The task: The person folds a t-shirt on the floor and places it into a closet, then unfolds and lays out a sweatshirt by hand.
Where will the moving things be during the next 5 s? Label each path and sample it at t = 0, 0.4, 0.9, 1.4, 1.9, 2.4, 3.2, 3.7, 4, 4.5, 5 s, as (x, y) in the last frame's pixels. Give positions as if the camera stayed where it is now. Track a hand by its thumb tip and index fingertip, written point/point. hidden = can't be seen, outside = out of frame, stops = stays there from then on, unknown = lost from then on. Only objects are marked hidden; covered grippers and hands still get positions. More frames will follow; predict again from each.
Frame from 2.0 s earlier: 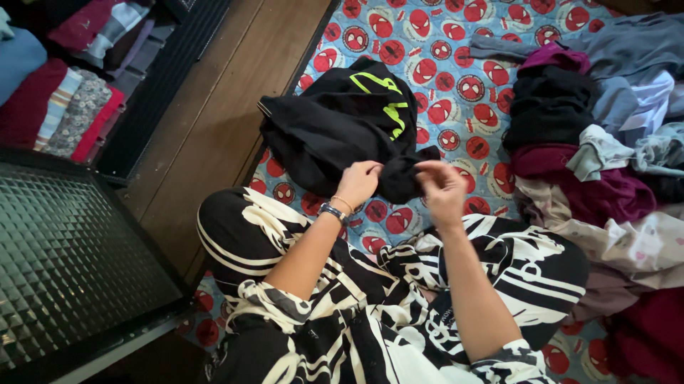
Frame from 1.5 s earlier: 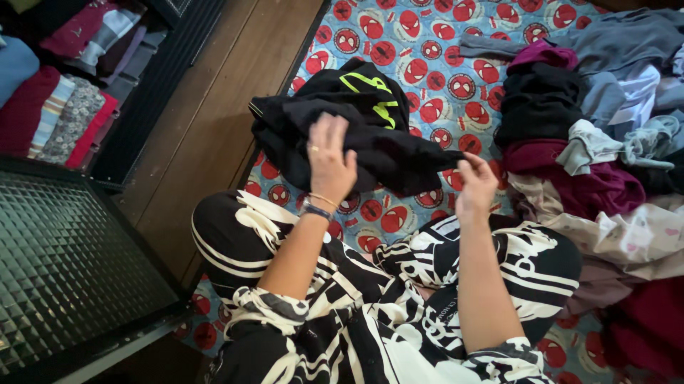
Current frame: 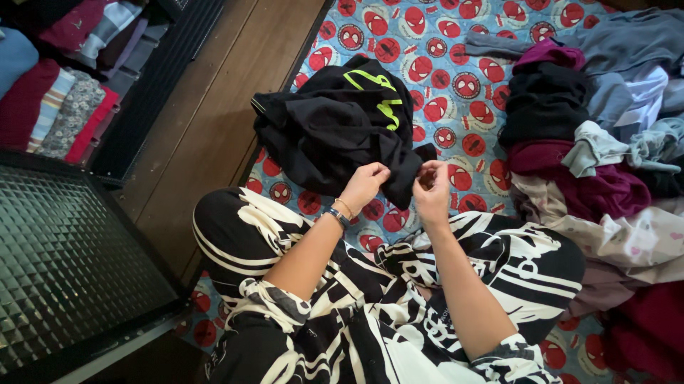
black t-shirt with neon green print: (337, 128) (337, 128) (343, 128) (346, 129) (353, 136) (379, 139) (384, 151) (403, 69) (395, 65) (406, 80) (405, 106)
left hand: (389, 173)/(390, 178) (393, 181)/(392, 182) (378, 159)/(381, 164) (343, 139)/(306, 128) (406, 199)/(407, 185) (327, 137)/(301, 123) (322, 127)/(318, 115) (352, 91)/(352, 84) (386, 127)/(369, 103) (332, 101)/(330, 98) (411, 181)/(416, 153)
right hand: (413, 178)/(421, 168) (402, 185)/(403, 176) (451, 170)/(455, 162) (457, 176)/(451, 177) (429, 187)/(431, 170) (439, 170)/(481, 142) (481, 157)/(477, 144) (435, 93)/(459, 61) (437, 122)/(444, 112) (501, 124)/(506, 102) (478, 174)/(478, 154)

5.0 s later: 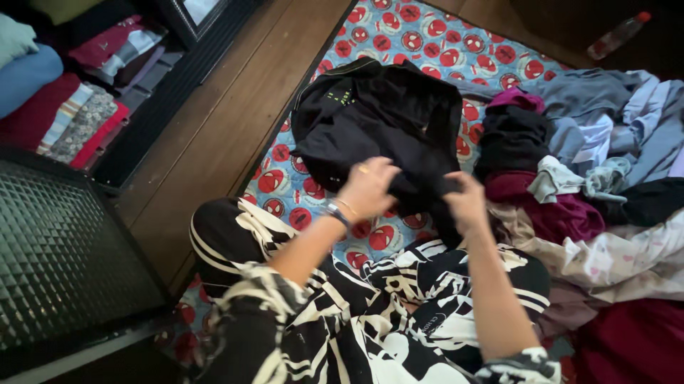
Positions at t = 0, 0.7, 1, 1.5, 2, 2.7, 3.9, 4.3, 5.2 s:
black t-shirt with neon green print: (385, 133) (405, 159) (409, 168) (409, 176) (404, 190) (406, 178) (382, 150) (360, 157) (299, 17)
left hand: (389, 196)/(394, 171) (338, 148)/(345, 139) (342, 183)/(349, 164) (322, 224)/(325, 212) (349, 272)/(352, 260) (321, 259)/(322, 250) (263, 96)/(263, 96) (218, 112)/(216, 123) outside
right hand: (448, 196)/(447, 178) (489, 217)/(497, 201) (522, 218)/(540, 192) (552, 229)/(579, 207) (561, 235)/(563, 219) (578, 225)/(577, 212) (471, 240)/(484, 238) (487, 200)/(503, 192) unknown

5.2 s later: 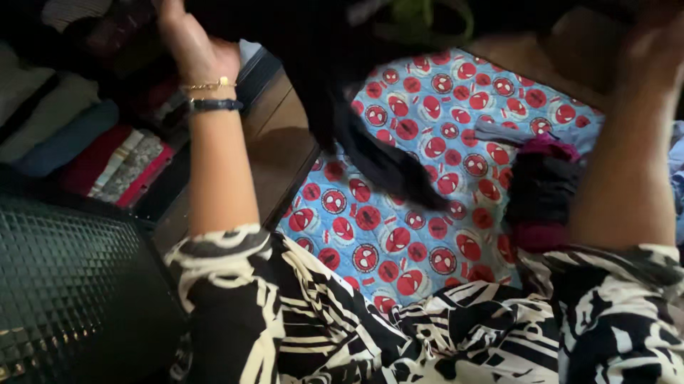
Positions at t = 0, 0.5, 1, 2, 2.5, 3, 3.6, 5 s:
black t-shirt with neon green print: (358, 43) (416, 130) (417, 149) (403, 132) (401, 148) (415, 158) (411, 153) (406, 151)
left hand: outside (302, 200)/(314, 183) (296, 226)/(307, 217) (344, 151)/(349, 135) (292, 141)/(287, 119) (284, 188)/(280, 175) (293, 179)/(286, 171) (269, 196)/(258, 197)

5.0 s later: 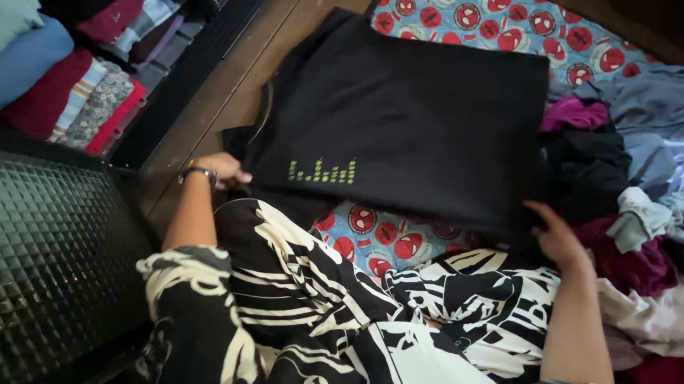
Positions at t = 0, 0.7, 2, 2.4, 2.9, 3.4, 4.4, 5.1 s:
black t-shirt with neon green print: (401, 128) (391, 145) (387, 130) (398, 148) (392, 153) (388, 149) (382, 119) (384, 106)
left hand: (253, 178)/(241, 179) (284, 74)/(268, 61) (244, 175)/(249, 156) (231, 197)/(226, 180) (260, 222)/(271, 206) (228, 204)/(249, 194) (259, 119)/(252, 128) (245, 101)/(241, 106)
right hand: (534, 232)/(525, 203) (495, 94)/(507, 69) (442, 240)/(445, 201) (484, 252)/(477, 230) (504, 253)/(498, 238) (552, 261)/(547, 245) (517, 155)/(516, 160) (534, 142)/(534, 148)

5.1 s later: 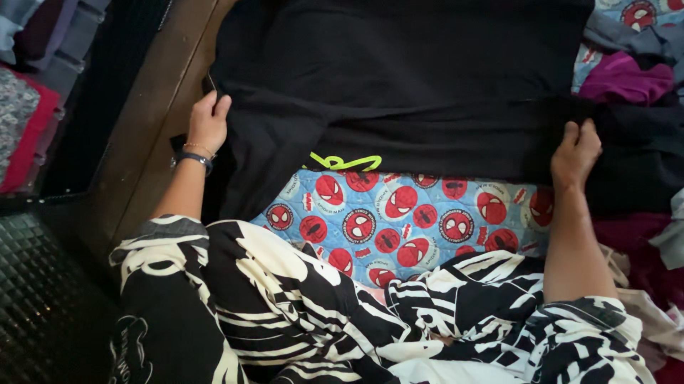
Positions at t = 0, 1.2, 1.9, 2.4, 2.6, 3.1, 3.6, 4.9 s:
black t-shirt with neon green print: (395, 91) (367, 103) (337, 93) (357, 87) (362, 87) (351, 88) (361, 90) (374, 76)
left hand: (227, 96)/(222, 101) (192, 65)/(206, 52) (163, 91)/(146, 83) (224, 154)/(215, 153) (221, 147)/(216, 143) (218, 145)/(216, 136) (231, 108)/(222, 93) (346, 139)/(360, 111)
right hand: (575, 125)/(574, 131) (241, 112)/(226, 102) (230, 44)/(233, 43) (286, 73)/(318, 56) (281, 84)/(293, 70) outside (398, 88)/(396, 78) (391, 137)/(380, 114)

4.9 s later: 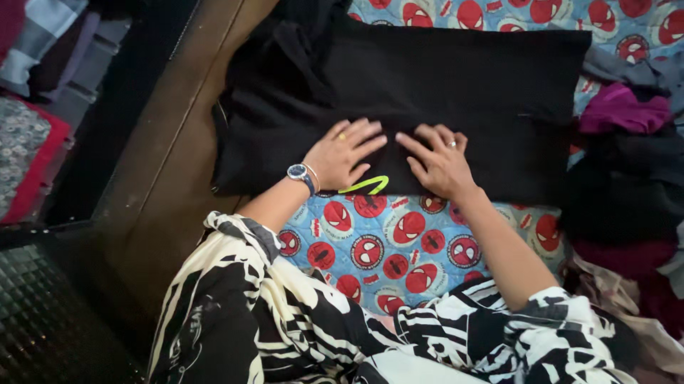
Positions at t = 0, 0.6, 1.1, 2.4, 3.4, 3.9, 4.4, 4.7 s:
black t-shirt with neon green print: (395, 107) (384, 109) (383, 119) (381, 103) (418, 92) (405, 92) (394, 100) (386, 99)
left hand: (367, 168)/(382, 141) (282, 140)/(282, 101) (231, 185)/(224, 177) (213, 141)/(211, 131) (348, 89)/(344, 80) (360, 130)/(354, 92) (350, 147)/(340, 104) (282, 156)/(280, 119)
right hand: (411, 166)/(400, 143) (466, 142)/(476, 110) (358, 160)/(357, 130) (457, 117)/(457, 101) (560, 107)/(580, 91) (493, 142)/(510, 113) (378, 146)/(377, 118) (397, 112)/(409, 86)

